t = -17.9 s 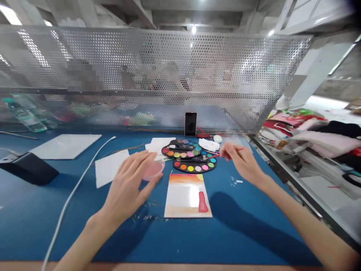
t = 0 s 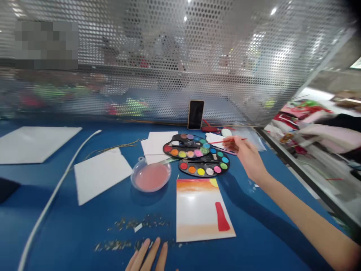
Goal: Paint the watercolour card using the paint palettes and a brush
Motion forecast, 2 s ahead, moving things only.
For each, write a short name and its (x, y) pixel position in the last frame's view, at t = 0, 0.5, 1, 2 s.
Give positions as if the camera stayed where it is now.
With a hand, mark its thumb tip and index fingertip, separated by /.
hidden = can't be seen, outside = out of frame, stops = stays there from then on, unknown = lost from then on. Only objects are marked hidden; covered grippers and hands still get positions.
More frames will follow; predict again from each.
thin red paintbrush: (228, 141) (166, 174) (165, 171) (170, 169)
right hand: (233, 135)/(221, 142) (162, 169)/(159, 178) (161, 169)/(159, 179) (168, 164)/(167, 173)

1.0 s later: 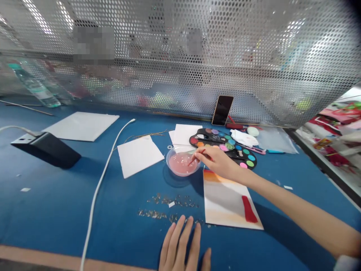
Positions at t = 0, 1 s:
right hand: (195, 154)/(192, 163) (202, 150)/(199, 158)

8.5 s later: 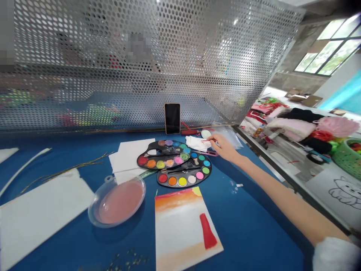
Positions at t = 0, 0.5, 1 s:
thin red paintbrush: (211, 140) (222, 159) (138, 199)
right hand: (210, 140)/(208, 141) (221, 158)/(214, 163) (134, 200)/(131, 208)

